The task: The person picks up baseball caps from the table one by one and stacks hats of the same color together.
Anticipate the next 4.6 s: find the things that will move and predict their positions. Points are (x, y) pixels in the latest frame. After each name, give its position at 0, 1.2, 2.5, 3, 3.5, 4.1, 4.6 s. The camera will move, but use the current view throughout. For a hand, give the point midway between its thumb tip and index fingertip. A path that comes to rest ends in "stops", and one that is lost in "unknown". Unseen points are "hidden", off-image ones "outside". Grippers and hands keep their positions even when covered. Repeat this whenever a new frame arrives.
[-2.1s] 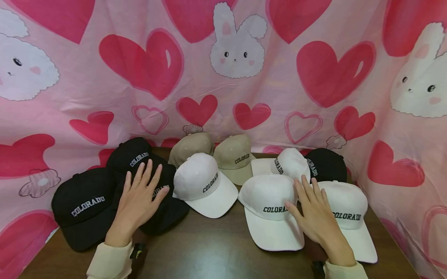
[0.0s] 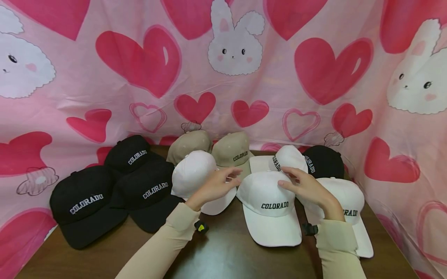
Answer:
white baseball cap: (270, 206) (264, 216) (230, 232) (227, 235) stops
left hand: (242, 177) (247, 189) (209, 200) (204, 205) (203, 206) (200, 202) (186, 171)
right hand: (282, 177) (280, 191) (248, 203) (244, 205) (240, 205) (240, 201) (250, 183)

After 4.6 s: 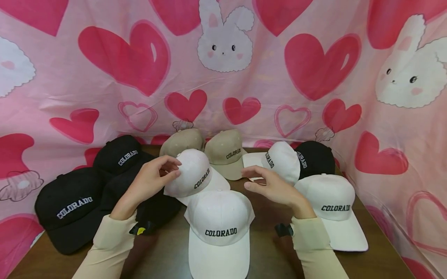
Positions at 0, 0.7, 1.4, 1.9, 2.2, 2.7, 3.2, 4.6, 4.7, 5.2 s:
white baseball cap: (196, 175) (196, 175) (196, 175) (193, 172) (193, 163) (189, 140) (211, 166) (222, 213) (222, 214) (219, 222)
left hand: (178, 170) (173, 165) (175, 169) (175, 163) (173, 153) (163, 129) (183, 140) (208, 180) (208, 182) (206, 187)
right hand: (243, 181) (249, 167) (245, 169) (244, 168) (247, 166) (253, 155) (245, 141) (240, 185) (240, 186) (238, 193)

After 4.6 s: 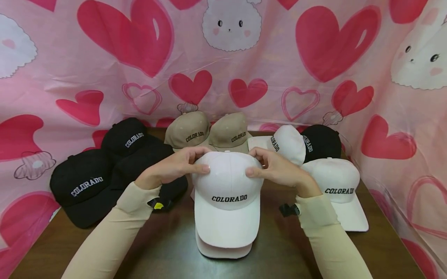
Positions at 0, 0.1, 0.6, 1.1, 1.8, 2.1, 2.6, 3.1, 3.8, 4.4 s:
white baseball cap: (228, 197) (228, 198) (225, 205) (224, 208) (226, 205) (226, 204) (227, 203) (227, 200) stops
left hand: (214, 165) (214, 166) (212, 172) (211, 177) (213, 174) (214, 172) (209, 175) (209, 174) (208, 170) (207, 165)
right hand: (245, 169) (245, 171) (243, 178) (241, 182) (242, 180) (243, 178) (244, 178) (245, 175) (243, 169) (288, 149)

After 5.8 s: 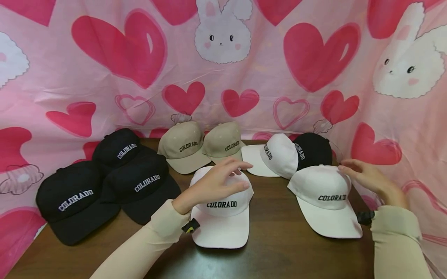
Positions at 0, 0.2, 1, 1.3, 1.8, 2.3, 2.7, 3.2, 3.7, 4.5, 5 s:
white baseball cap: (325, 199) (325, 199) (322, 204) (320, 206) (316, 198) (291, 193) (272, 197) (250, 200) (234, 206) (221, 204) (219, 205)
left hand: (250, 178) (255, 180) (259, 180) (259, 179) (258, 176) (255, 171) (249, 171) (230, 170) (217, 176) (206, 171) (204, 172)
right hand: (345, 166) (343, 168) (339, 176) (339, 175) (337, 168) (322, 162) (297, 164) (274, 164) (253, 167) (242, 175) (238, 175)

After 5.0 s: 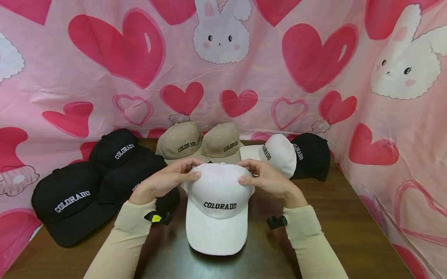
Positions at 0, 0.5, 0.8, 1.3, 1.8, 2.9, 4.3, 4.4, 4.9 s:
left hand: (203, 172) (201, 174) (201, 175) (200, 176) (200, 176) (205, 169) (222, 174) (222, 173) (216, 166)
right hand: (237, 176) (235, 177) (234, 177) (234, 177) (235, 176) (278, 148) (287, 158) (287, 156) (295, 145)

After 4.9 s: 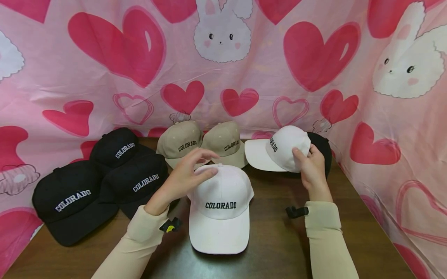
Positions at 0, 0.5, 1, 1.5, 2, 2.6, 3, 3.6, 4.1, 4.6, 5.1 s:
white baseball cap: (278, 150) (268, 147) (239, 175) (224, 197) (223, 203) (223, 200) (222, 202) (220, 204) stops
left hand: (217, 165) (202, 153) (200, 151) (207, 156) (208, 164) (202, 167) (203, 170) (201, 175) stops
right hand: (297, 144) (295, 140) (270, 156) (251, 173) (248, 176) (248, 169) (245, 172) (242, 177) stops

